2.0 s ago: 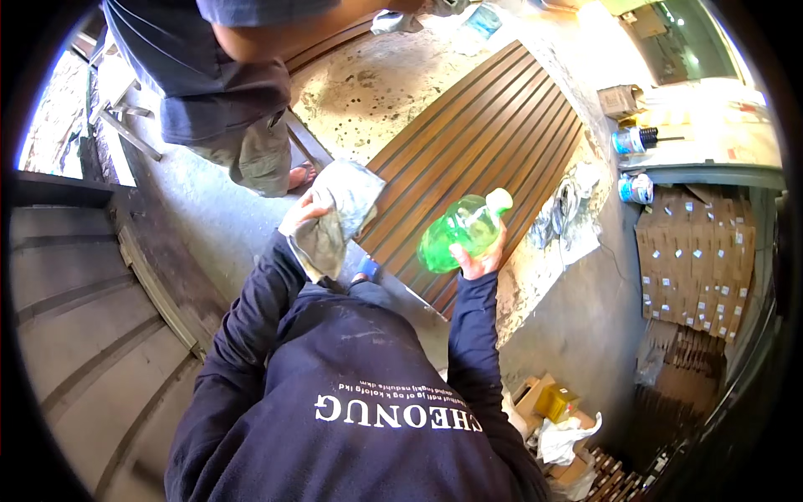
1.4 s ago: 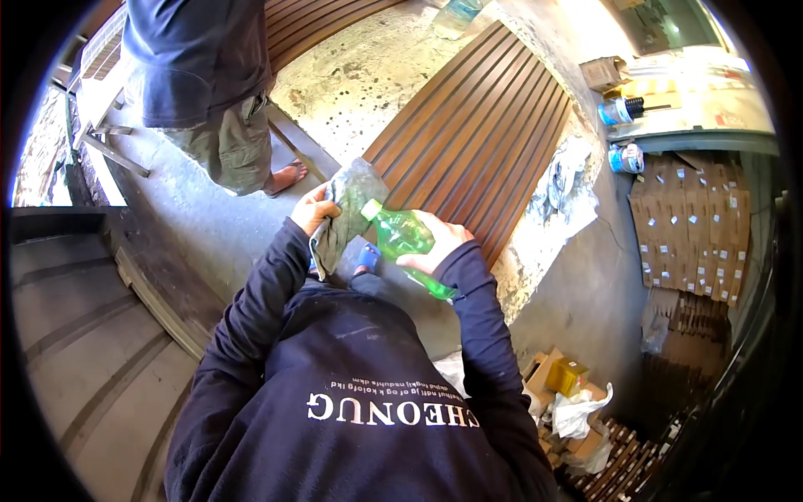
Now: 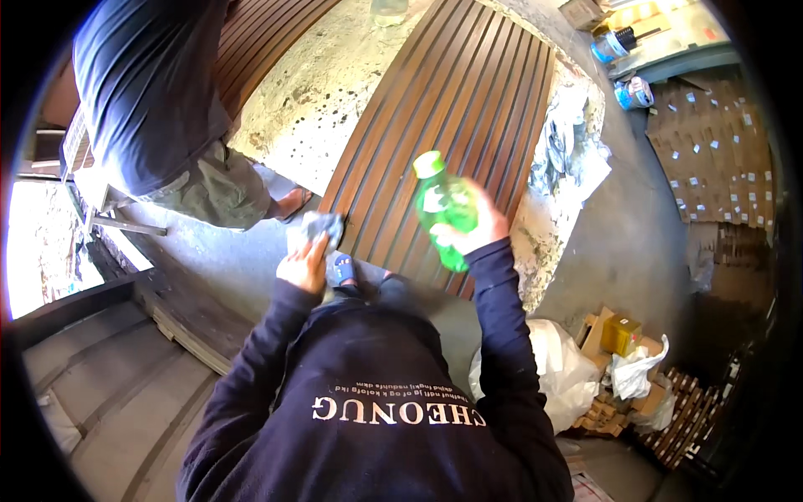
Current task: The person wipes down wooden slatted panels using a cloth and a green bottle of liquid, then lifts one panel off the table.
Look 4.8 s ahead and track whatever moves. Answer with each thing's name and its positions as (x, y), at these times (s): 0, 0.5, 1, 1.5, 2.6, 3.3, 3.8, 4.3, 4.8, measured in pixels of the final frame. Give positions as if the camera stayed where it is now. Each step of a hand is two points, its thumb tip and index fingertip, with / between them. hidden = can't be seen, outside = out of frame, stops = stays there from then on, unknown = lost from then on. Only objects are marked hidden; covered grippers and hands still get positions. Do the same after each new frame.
green plastic bottle: (445, 211) (526, 141) (515, 141) (511, 137) (494, 143) (518, 98) (524, 74) (516, 79) (520, 87)
grey wiping cloth: (317, 232) (332, 220) (379, 192) (394, 145) (364, 160) (388, 128) (426, 50) (422, 37) (427, 36)
left hand: (319, 258)/(324, 236) (336, 251)/(337, 234) (374, 215)/(378, 199) (399, 167)/(400, 149) (383, 167)/(373, 160) (403, 150)/(396, 138) (433, 65)/(435, 52) (425, 50)/(429, 39) (438, 49)/(438, 40)
right hand: (436, 230)/(468, 181) (502, 145)/(536, 139) (480, 152)/(510, 140) (476, 150)/(505, 137) (468, 159)/(500, 146) (491, 107)/(527, 100) (498, 80)/(534, 79) (494, 82)/(528, 83) (494, 92)/(527, 88)

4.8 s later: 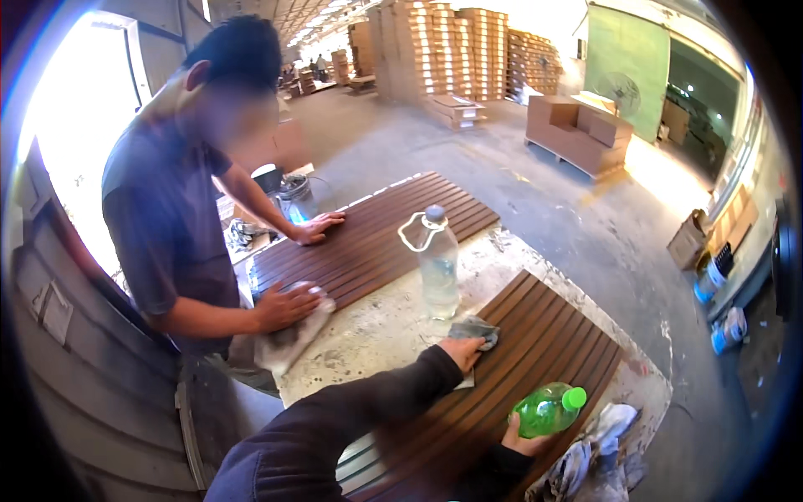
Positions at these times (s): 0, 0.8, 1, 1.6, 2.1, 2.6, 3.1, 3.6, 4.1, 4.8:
green plastic bottle: (548, 410) (541, 394) (555, 413) (546, 412) (555, 401) (512, 443) (528, 421) (522, 387) (543, 353) (575, 400)
grey wiping cloth: (472, 336) (456, 335) (518, 292) (505, 298) (409, 388) (359, 427) (416, 386) (433, 386) (431, 385) (520, 284)
left hand: (477, 354)/(482, 341) (454, 350)/(463, 340) (521, 303)/(525, 295) (504, 311)/(509, 302) (403, 409)/(417, 393) (359, 445)/(365, 431) (413, 393)/(420, 382) (429, 410)/(436, 395) (426, 409)/(435, 394) (528, 296)/(526, 291)
right hand: (513, 415)/(558, 410) (507, 405)/(551, 402) (519, 417)/(562, 414) (508, 415)/(553, 414) (527, 402)/(573, 406) (487, 447)/(531, 441) (506, 438)/(552, 418) (512, 409)/(544, 378) (536, 377)/(562, 347) (555, 404)/(595, 405)

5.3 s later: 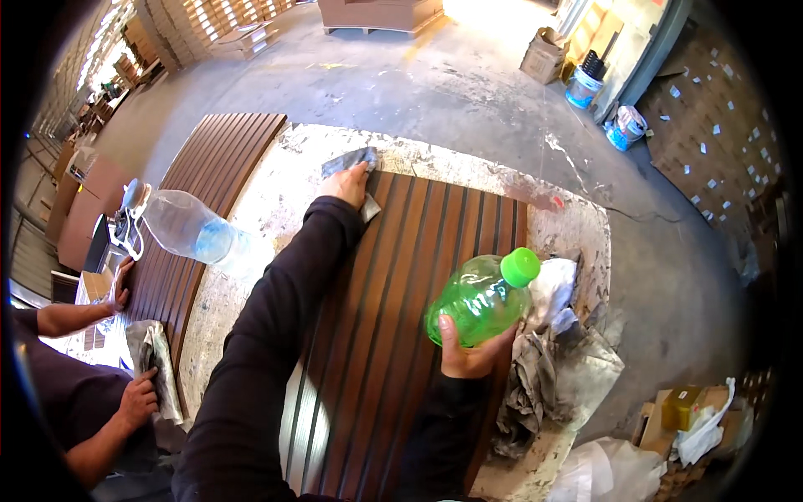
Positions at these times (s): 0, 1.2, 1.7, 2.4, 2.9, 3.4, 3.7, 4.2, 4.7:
green plastic bottle: (481, 300) (492, 297) (487, 295) (491, 295) (476, 297) (481, 298) (487, 294) (484, 300) (464, 278)
grey wiping cloth: (351, 166) (332, 225) (330, 213) (330, 220) (333, 171) (339, 178) (318, 246) (345, 175) (265, 466)
left hand: (367, 173)/(366, 165) (342, 240)/(342, 225) (339, 229)/(343, 215) (337, 240)/(341, 220) (343, 182)/(341, 181) (347, 188)/(345, 189) (325, 264)/(333, 241) (356, 185)/(356, 185) (276, 480)/(271, 463)
right hand: (445, 319)/(515, 297) (457, 314)/(525, 293) (451, 314)/(518, 294) (454, 314)/(522, 295) (438, 315)/(510, 292) (443, 316)/(517, 296) (450, 316)/(522, 301) (446, 318)/(518, 296) (434, 299)/(488, 277)

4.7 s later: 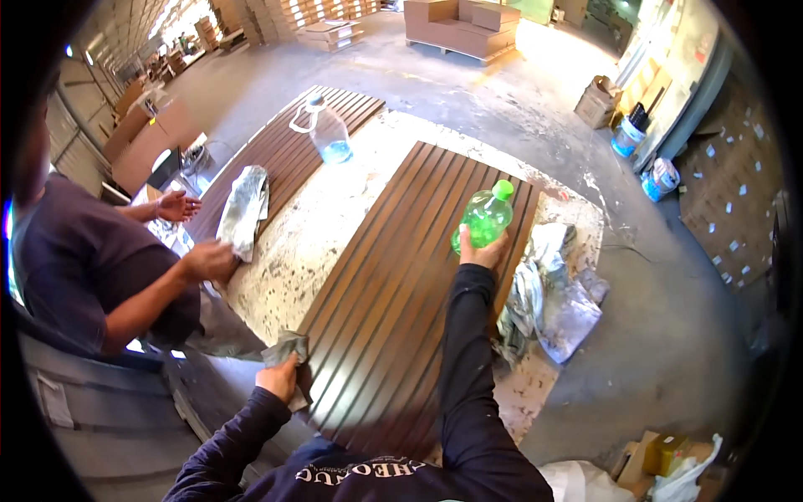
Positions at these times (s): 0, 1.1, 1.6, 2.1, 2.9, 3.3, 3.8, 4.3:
green plastic bottle: (484, 218) (446, 255) (454, 252) (459, 251) (440, 255) (402, 337) (380, 395) (423, 399)
grey wiping cloth: (287, 355) (343, 267) (434, 149) (414, 194) (333, 294) (303, 343) (299, 329) (322, 332)
left hand: (292, 371)/(294, 354) (346, 287)/(353, 267) (441, 157)/(441, 155) (416, 210)/(424, 195) (335, 314)/(342, 301) (276, 329)/(298, 327) (293, 329)/(290, 319) (318, 342)/(313, 331)
right hand: (462, 228)/(500, 223) (450, 288)/(485, 274) (441, 309)/(484, 294) (440, 315)/(481, 295) (444, 283)/(474, 267) (420, 343)/(451, 321) (402, 399)/(427, 375) (433, 406)/(470, 388)

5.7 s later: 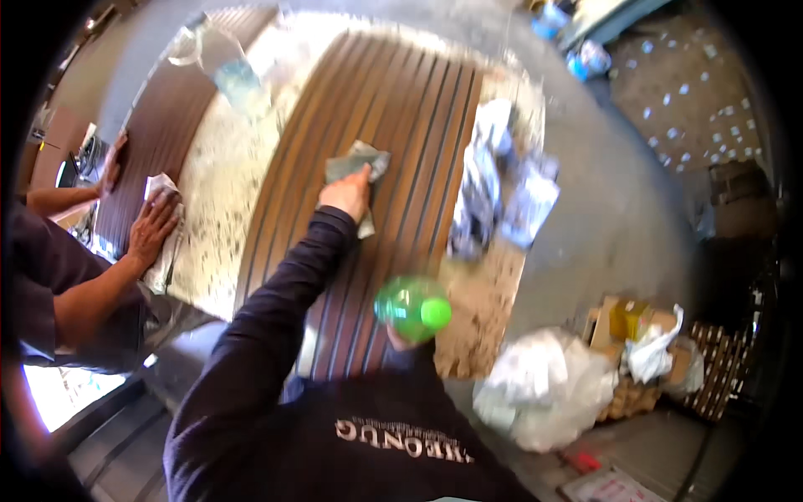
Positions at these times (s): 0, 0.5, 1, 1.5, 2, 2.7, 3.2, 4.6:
green plastic bottle: (413, 307) (493, 291) (514, 279) stops
grey wiping cloth: (358, 168) (320, 300) (223, 314) (257, 323) (261, 391) (262, 356) (232, 476) (344, 484)
brown slatted wooden panel: (364, 188) (364, 188) (364, 188) (369, 169) (349, 231) (348, 288) (325, 252) (237, 373)
left hand: (361, 189)/(364, 173) (322, 317)/(323, 302) (227, 314)/(213, 307) (252, 298)/(245, 285) (250, 371)/(249, 363) (284, 359)/(271, 334) (242, 475)/(223, 463) outside/(306, 492)
right hand: (434, 311)/(413, 286) (452, 277)/(473, 268) (424, 281)/(442, 268) (400, 335)/(426, 320) (395, 394)/(414, 369) (420, 384)/(426, 377) (425, 405)/(422, 396) (155, 492)/(111, 433)

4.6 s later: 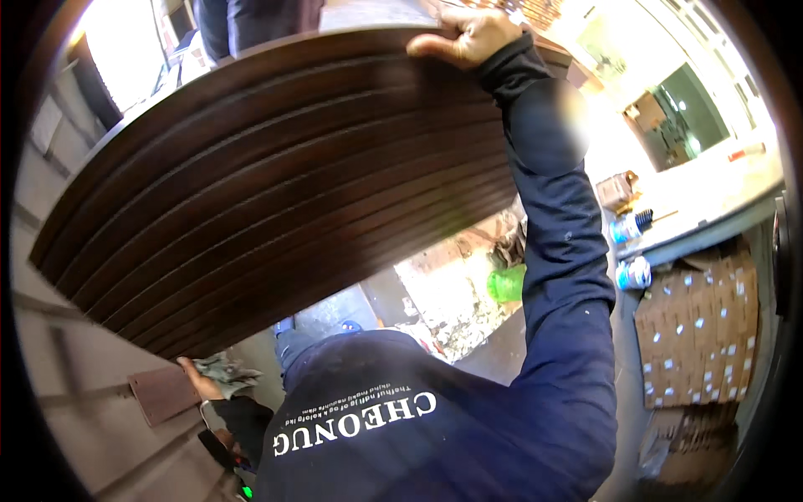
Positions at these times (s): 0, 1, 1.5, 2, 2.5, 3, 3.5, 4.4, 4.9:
grey wiping cloth: (226, 374) (290, 409) hidden hidden hidden hidden hidden (274, 224) (320, 232)
brown slatted wooden panel: (314, 176) (366, 261) (363, 252) (374, 253) (389, 234) (409, 205) (430, 199) (439, 191) (463, 206)
left hand: (179, 362)/(183, 346) (262, 386)/(276, 381) (246, 382)/(258, 383) (236, 370)/(238, 379) (235, 352)/(235, 361) (282, 307)/(280, 315) (324, 263)/(311, 250) (294, 206)/(303, 196) (335, 206)/(340, 188)
right hand: (413, 43)/(457, 37) (367, 181)/(377, 167) (429, 255)/(448, 236) (441, 266)/(467, 246) (451, 253)/(482, 244) (443, 247)/(468, 231) (456, 259)/(470, 242) (376, 290)/(417, 301) (419, 291)/(457, 304)

